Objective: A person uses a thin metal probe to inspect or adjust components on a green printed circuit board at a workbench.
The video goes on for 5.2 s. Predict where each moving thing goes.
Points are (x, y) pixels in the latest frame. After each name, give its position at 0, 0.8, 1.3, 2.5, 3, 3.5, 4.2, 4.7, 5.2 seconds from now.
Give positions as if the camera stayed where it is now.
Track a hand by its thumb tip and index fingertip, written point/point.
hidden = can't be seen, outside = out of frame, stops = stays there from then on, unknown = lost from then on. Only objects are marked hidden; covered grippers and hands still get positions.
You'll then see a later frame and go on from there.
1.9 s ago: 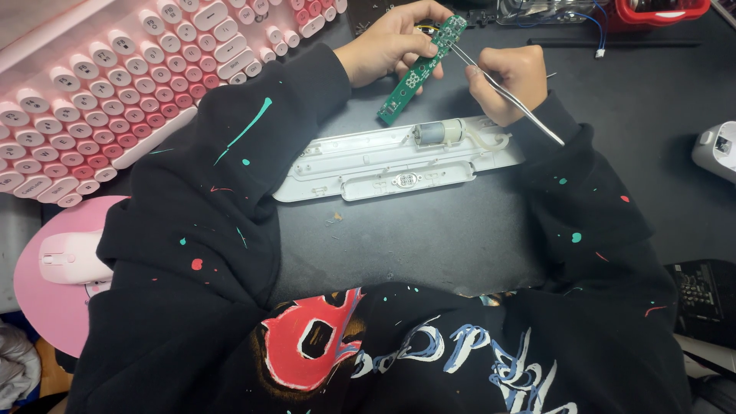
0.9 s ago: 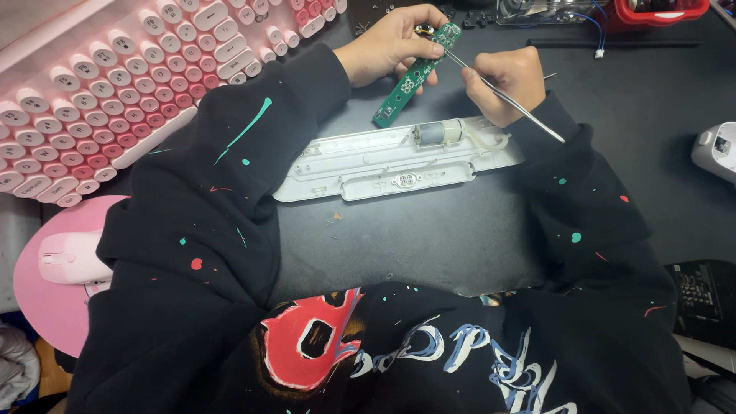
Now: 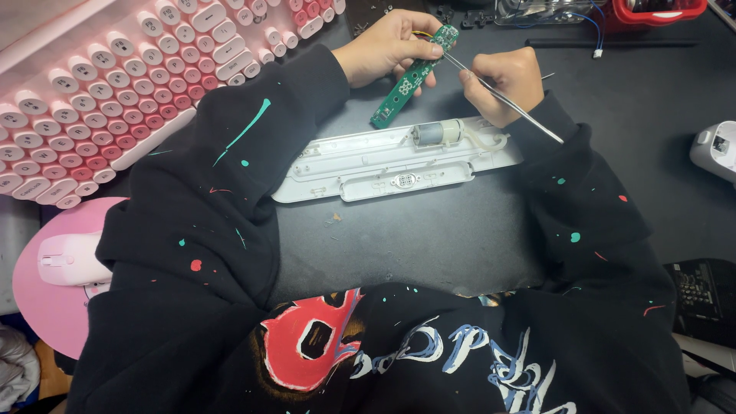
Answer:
left hand: (445, 54)/(447, 49) (443, 54)/(446, 47) (427, 50)/(450, 47) (429, 56)/(454, 44) (433, 54)/(453, 45) (441, 50)/(451, 45) stops

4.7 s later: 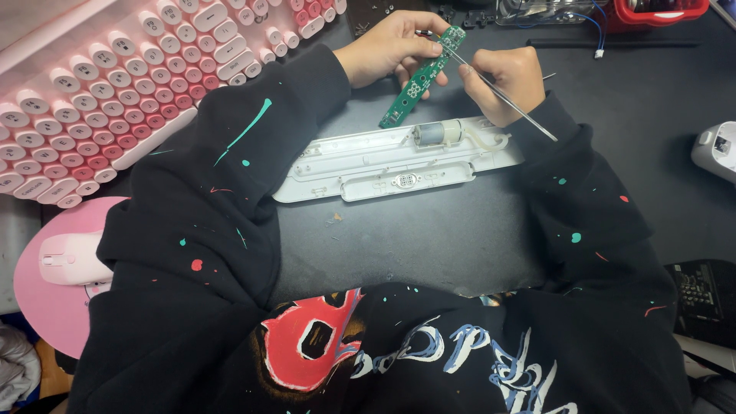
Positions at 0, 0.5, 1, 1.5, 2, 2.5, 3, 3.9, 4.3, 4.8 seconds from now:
left hand: (443, 50)/(452, 47) (443, 50)/(452, 46) (444, 45)/(452, 46) (444, 47)/(451, 47) (443, 48)/(451, 46) (437, 45)/(452, 45) (438, 42)/(451, 44) (439, 41)/(450, 43) (429, 43)/(448, 43) (431, 46)/(453, 43)

